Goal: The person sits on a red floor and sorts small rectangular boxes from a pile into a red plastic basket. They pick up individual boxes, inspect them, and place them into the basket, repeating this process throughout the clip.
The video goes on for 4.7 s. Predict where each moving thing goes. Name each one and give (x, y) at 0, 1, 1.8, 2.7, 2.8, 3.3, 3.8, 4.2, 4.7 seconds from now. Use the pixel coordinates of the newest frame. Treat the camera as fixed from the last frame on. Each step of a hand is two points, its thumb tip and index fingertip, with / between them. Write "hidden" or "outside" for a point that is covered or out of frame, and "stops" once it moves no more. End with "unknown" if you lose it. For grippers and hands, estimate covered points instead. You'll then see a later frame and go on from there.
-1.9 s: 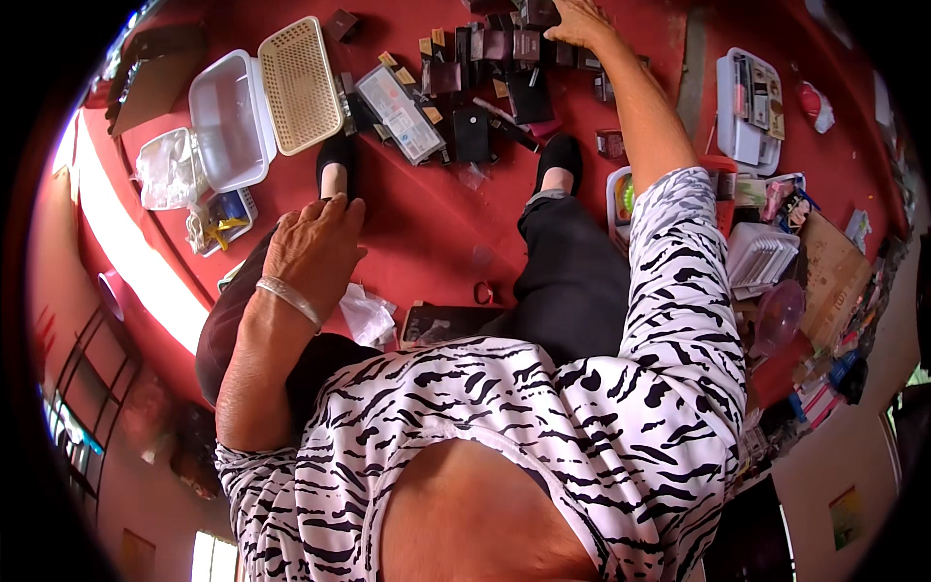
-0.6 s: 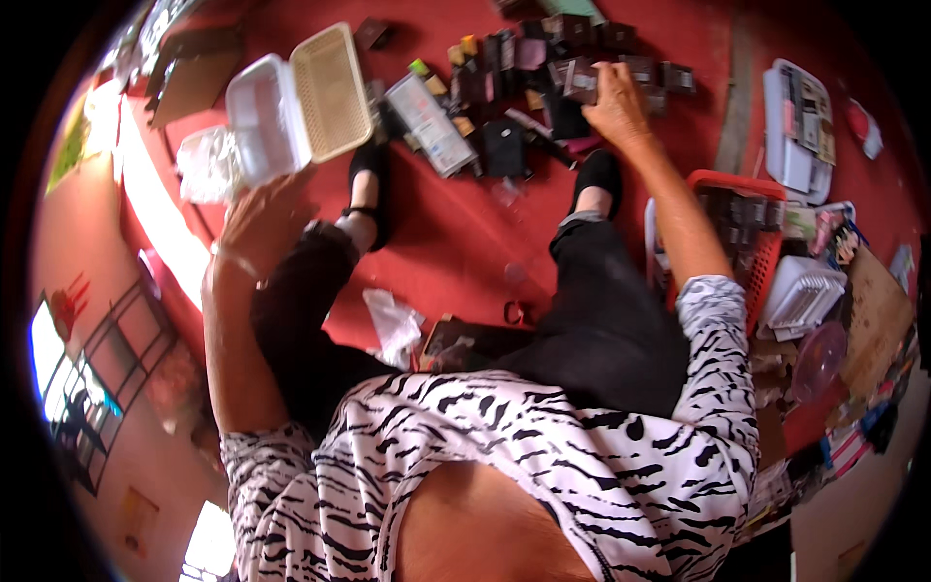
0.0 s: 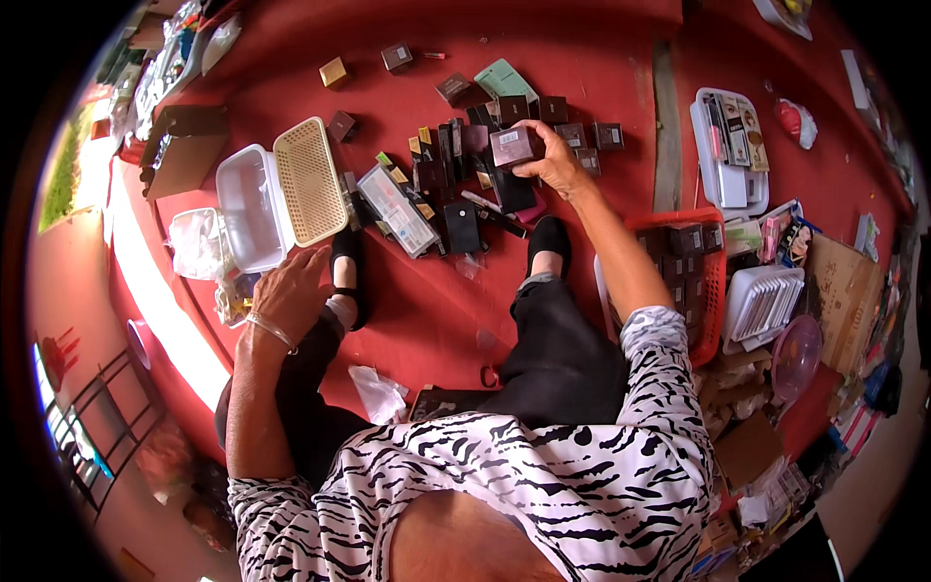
small dark brown box: (512, 147) (437, 195) (402, 259) (689, 266) (690, 269) hidden hidden hidden hidden
left hand: (323, 289)/(324, 247) (296, 204)/(374, 186) (399, 264)/(401, 239) (417, 307)/(422, 291) (416, 305)/(423, 291) (420, 313)/(431, 298) (426, 326)/(436, 307) (425, 338)/(433, 311) (412, 348)/(416, 318)
right hand: (517, 171)/(514, 130) (462, 221)/(445, 154) (410, 282)/(398, 231) (669, 258)/(698, 251) (683, 263)/(705, 264) (702, 251)/(701, 245) (685, 222)/(724, 224) (667, 215)/(698, 206) (532, 153)/(523, 143)

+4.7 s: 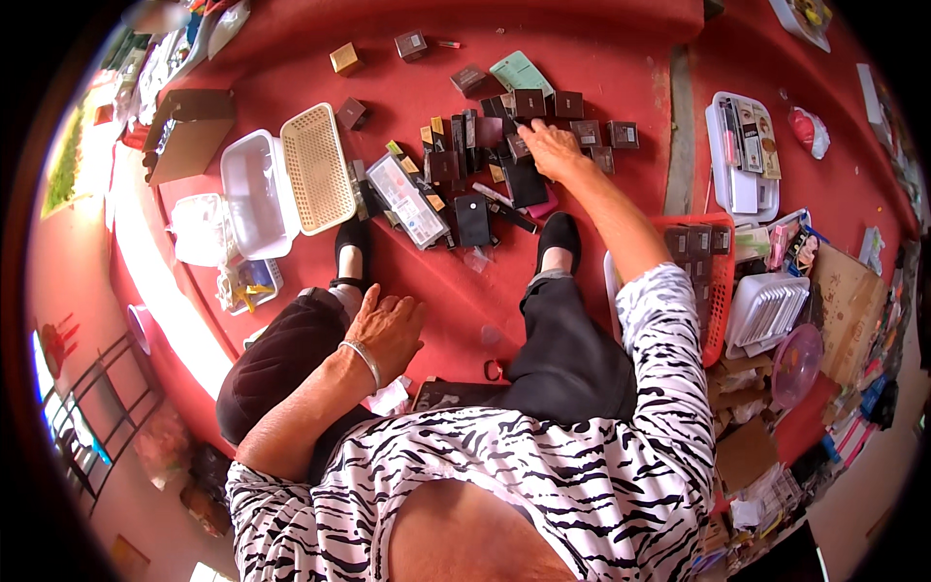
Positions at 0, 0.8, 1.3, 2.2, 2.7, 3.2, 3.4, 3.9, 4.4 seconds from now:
small dark brown box: (519, 145) (497, 165) (452, 217) (356, 257) (414, 250) (394, 282) (424, 250) (378, 273) (415, 248)
left hand: (415, 343)/(419, 313) (420, 311)/(421, 271) (418, 257)/(397, 186) (363, 368)/(315, 206) (350, 210)/(343, 110) (328, 241)/(436, 254) (350, 230)/(426, 231) (350, 254)/(447, 289) (360, 320)/(378, 182)
right hand: (539, 146)/(530, 136) (509, 185)/(501, 172) (494, 237)/(471, 180) (369, 351)/(361, 194) (399, 326)/(369, 248) (361, 332)/(390, 236) (310, 347)/(351, 167) (497, 180)/(490, 112) (410, 312)/(383, 193)

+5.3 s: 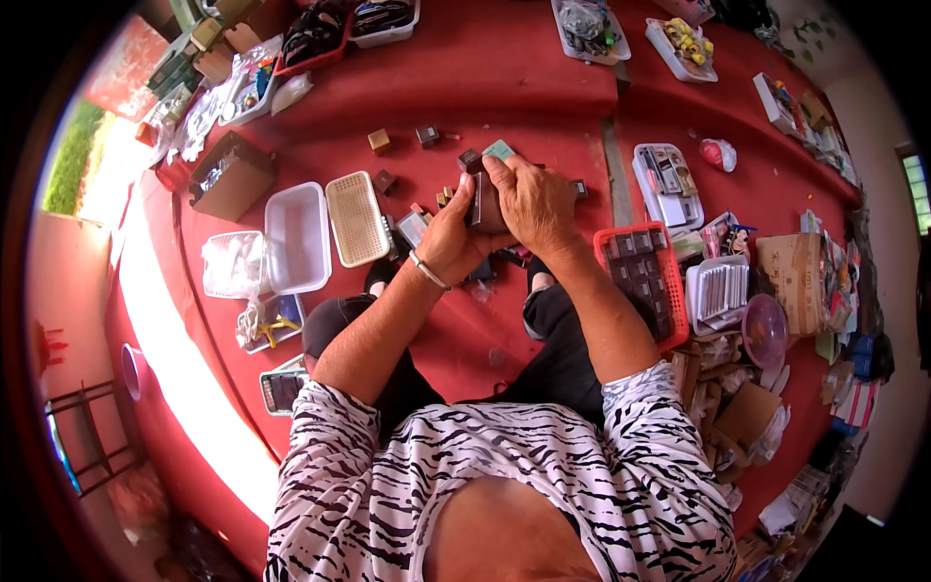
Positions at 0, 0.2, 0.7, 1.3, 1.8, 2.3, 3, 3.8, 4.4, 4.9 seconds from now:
small dark brown box: (486, 202) (490, 209) (478, 181) (471, 179) (482, 216) (433, 202) (437, 198) (617, 158) (624, 243) (658, 272)
left hand: (464, 175)/(506, 178) (462, 177)/(514, 190) (426, 161)/(471, 165) (431, 158)/(479, 163) (453, 181)/(499, 194) (425, 177)/(451, 171) (422, 176)/(446, 173) (453, 182)/(482, 190) (450, 214)/(467, 213) (462, 222)/(473, 221)
right hand: (484, 161)/(506, 181) (541, 138)/(560, 148) (479, 207)/(499, 178) (457, 200)/(498, 182) (480, 152)/(507, 119) (452, 220)/(450, 172) (460, 201)/(469, 175) (620, 169)/(626, 169) (612, 247)/(624, 241) (666, 268)/(657, 274)

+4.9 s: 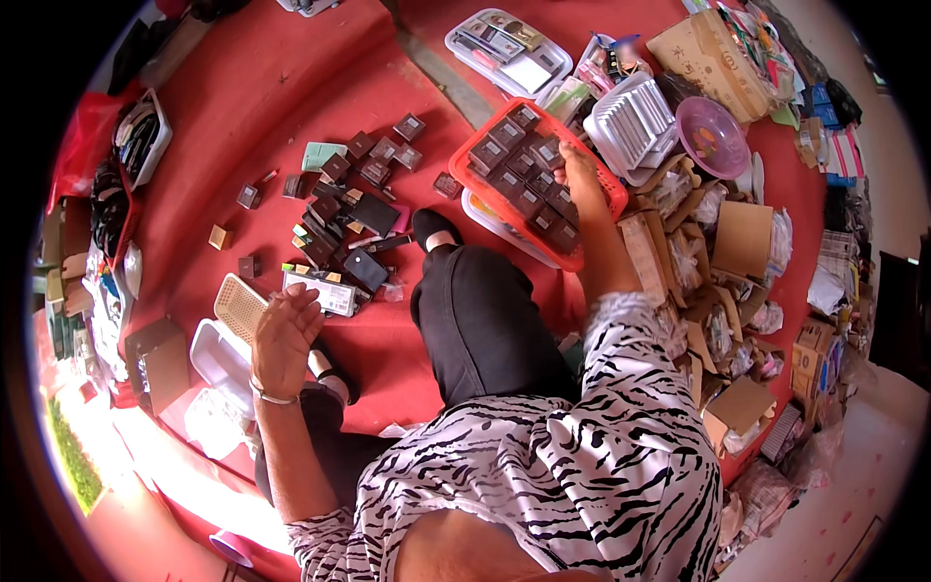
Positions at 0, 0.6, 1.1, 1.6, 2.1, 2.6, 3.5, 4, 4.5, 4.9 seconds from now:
small dark brown box: (551, 151) (550, 134) hidden hidden hidden hidden hidden hidden (545, 133) (545, 133)
small dark brown box: (324, 207) (324, 207) (324, 207) (324, 207) (324, 207) (346, 221) (290, 259) (282, 287) (301, 299) (501, 142)
left hand: (284, 304)/(294, 290) (302, 297)/(317, 286) (311, 304)/(326, 292) (394, 364)/(388, 341) (392, 354)/(380, 346) (373, 362)/(367, 347) (318, 281)/(268, 255) (243, 299)/(277, 270) (276, 294)/(293, 275) (313, 298)/(339, 294)
right hand: (557, 142)/(552, 153) (540, 149)/(564, 134) (541, 150)/(563, 130) (443, 110)/(442, 101) (343, 205)/(319, 195) (365, 221)/(354, 208) (311, 273)/(274, 261) (310, 301)/(266, 282) (322, 322)/(289, 285) (485, 163)/(510, 137)

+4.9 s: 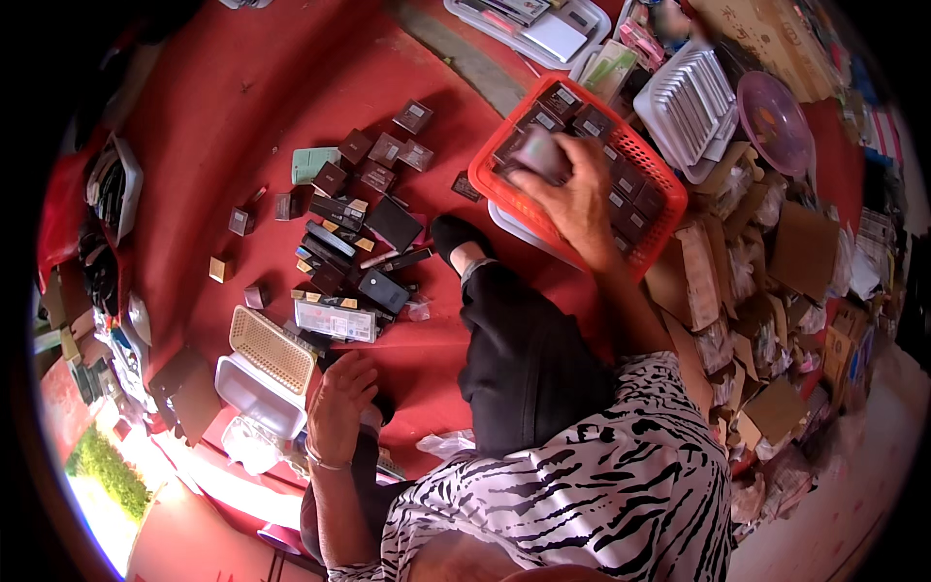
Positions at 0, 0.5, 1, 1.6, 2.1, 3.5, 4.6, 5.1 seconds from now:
small dark brown box: (540, 154) (590, 174) (563, 145) (568, 145) (572, 145) (549, 151) stops
left hand: (326, 374)/(355, 354) (353, 377)/(367, 362) (374, 397)/(389, 374) (377, 409)/(389, 384) (372, 402)/(386, 381) (386, 413)/(393, 385) (396, 417)/(400, 387) (393, 417)/(398, 388)
right hand: (518, 180)/(551, 142) (568, 164)/(617, 147) (585, 136)/(613, 123) (527, 135)/(538, 102) (596, 136)/(615, 129) (532, 186)/(564, 173) (517, 175)/(541, 110) (565, 161)/(588, 166)

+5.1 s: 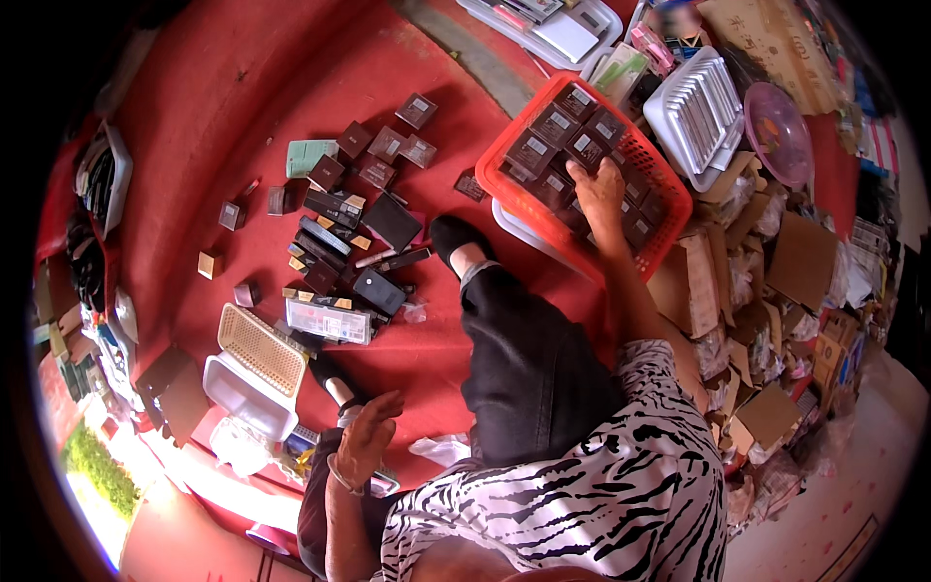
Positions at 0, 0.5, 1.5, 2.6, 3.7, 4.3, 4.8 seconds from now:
small dark brown box: (417, 150) (417, 150) (306, 324) (328, 388) (600, 184) hidden hidden
left hand: (392, 425)/(396, 395) (394, 426)/(395, 395) (299, 388)/(297, 341) (334, 392)/(309, 368) (346, 391)/(326, 362) (354, 405)/(325, 373) (370, 410)/(352, 374)
right hand: (572, 163)/(594, 169) (427, 140)/(450, 130) (320, 336)/(292, 308) (352, 398)/(315, 364) (589, 174)/(600, 160) (443, 178)/(443, 148) (387, 184)/(398, 161)

